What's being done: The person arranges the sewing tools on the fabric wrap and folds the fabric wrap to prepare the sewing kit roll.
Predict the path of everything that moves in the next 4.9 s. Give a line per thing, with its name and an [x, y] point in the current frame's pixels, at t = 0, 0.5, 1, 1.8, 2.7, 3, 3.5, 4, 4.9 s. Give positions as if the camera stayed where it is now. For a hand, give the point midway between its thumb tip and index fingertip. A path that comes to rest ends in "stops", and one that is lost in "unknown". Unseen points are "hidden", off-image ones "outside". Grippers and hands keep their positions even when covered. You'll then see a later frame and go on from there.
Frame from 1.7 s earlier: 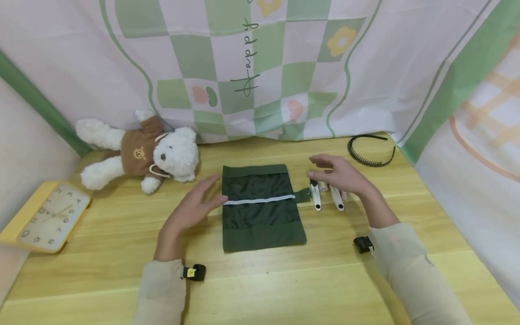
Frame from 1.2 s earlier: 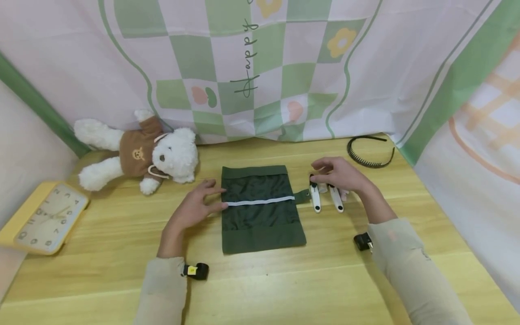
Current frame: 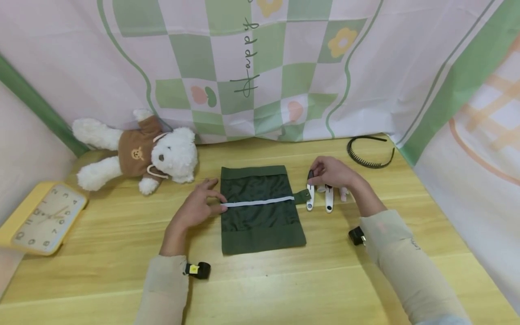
white thread snips with black cap: [310, 191] [313, 184] [306, 177] [292, 166] [269, 169] [262, 171] [253, 173] [247, 175] [240, 183]
right hand: [320, 176] [321, 165] [315, 159] [303, 146] [281, 149] [274, 152] [267, 155] [261, 159] [254, 167]

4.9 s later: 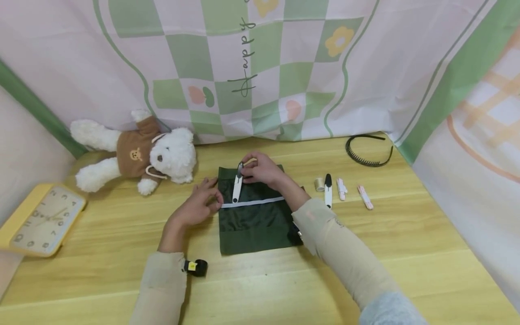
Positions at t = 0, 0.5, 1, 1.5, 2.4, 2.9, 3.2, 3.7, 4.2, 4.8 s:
white thread snips with black cap: [238, 183] [235, 182] [230, 185] [228, 193] [226, 197] [227, 202] [227, 207] [227, 209] stops
right hand: [252, 166] [250, 165] [245, 170] [241, 176] [238, 179] [238, 185] [237, 189] [238, 186] [253, 160] [282, 155]

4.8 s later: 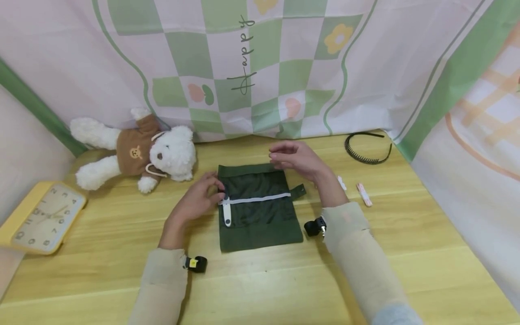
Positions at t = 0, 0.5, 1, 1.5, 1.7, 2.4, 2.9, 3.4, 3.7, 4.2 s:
small beige thread spool: [319, 182] [319, 182] [319, 182] [319, 182] [317, 181] [314, 180] [309, 173] [301, 169] [295, 167] [279, 166]
left hand: [234, 193] [242, 191] [246, 199] [249, 197] [250, 197] [248, 203] stops
right hand: [282, 153] [305, 155] [322, 163] [327, 176] [326, 180] [326, 179] [320, 170] [313, 167] [307, 164] [293, 162]

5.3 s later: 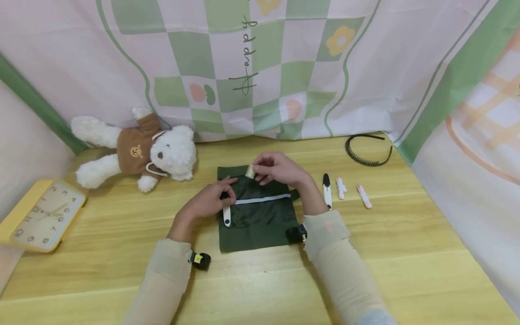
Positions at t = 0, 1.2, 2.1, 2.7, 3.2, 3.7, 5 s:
small beige thread spool: [250, 172] [241, 186] [238, 193] [237, 194] [238, 194] [238, 201] [238, 203]
right hand: [264, 168] [253, 183] [250, 189] [250, 191] [250, 191] [250, 194] [260, 179]

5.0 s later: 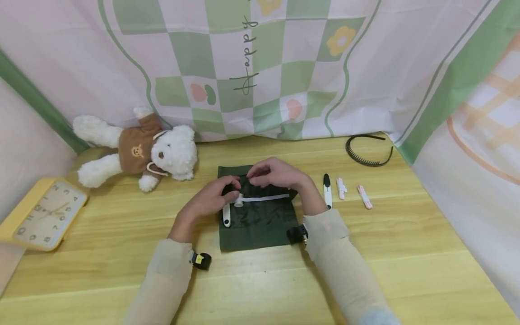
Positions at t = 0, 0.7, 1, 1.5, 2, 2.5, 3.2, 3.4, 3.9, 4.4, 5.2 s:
white thread snips with black cap: [327, 191] [327, 191] [327, 191] [327, 191] [327, 191] [327, 192] [322, 188] [321, 186] [313, 179] [299, 175] [277, 172]
left hand: [251, 191] [259, 192] [263, 194] [263, 199] stops
right hand: [260, 179] [292, 166] [308, 163] [331, 163] [334, 167] [335, 175] [334, 174] [332, 170] [324, 163] [310, 159] [289, 153]

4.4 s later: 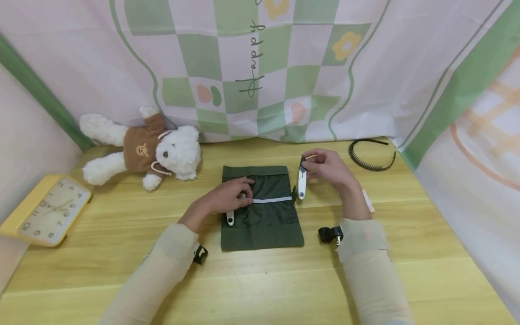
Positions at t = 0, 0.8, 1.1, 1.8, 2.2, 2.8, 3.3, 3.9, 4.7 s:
white thread snips with black cap: [302, 178] [280, 174] [272, 176] [270, 178] [269, 179] [268, 180] [266, 184] [263, 183] [258, 190]
right hand: [314, 161] [292, 156] [284, 157] [281, 161] [281, 162] [282, 163] [277, 166] [277, 167] [271, 173]

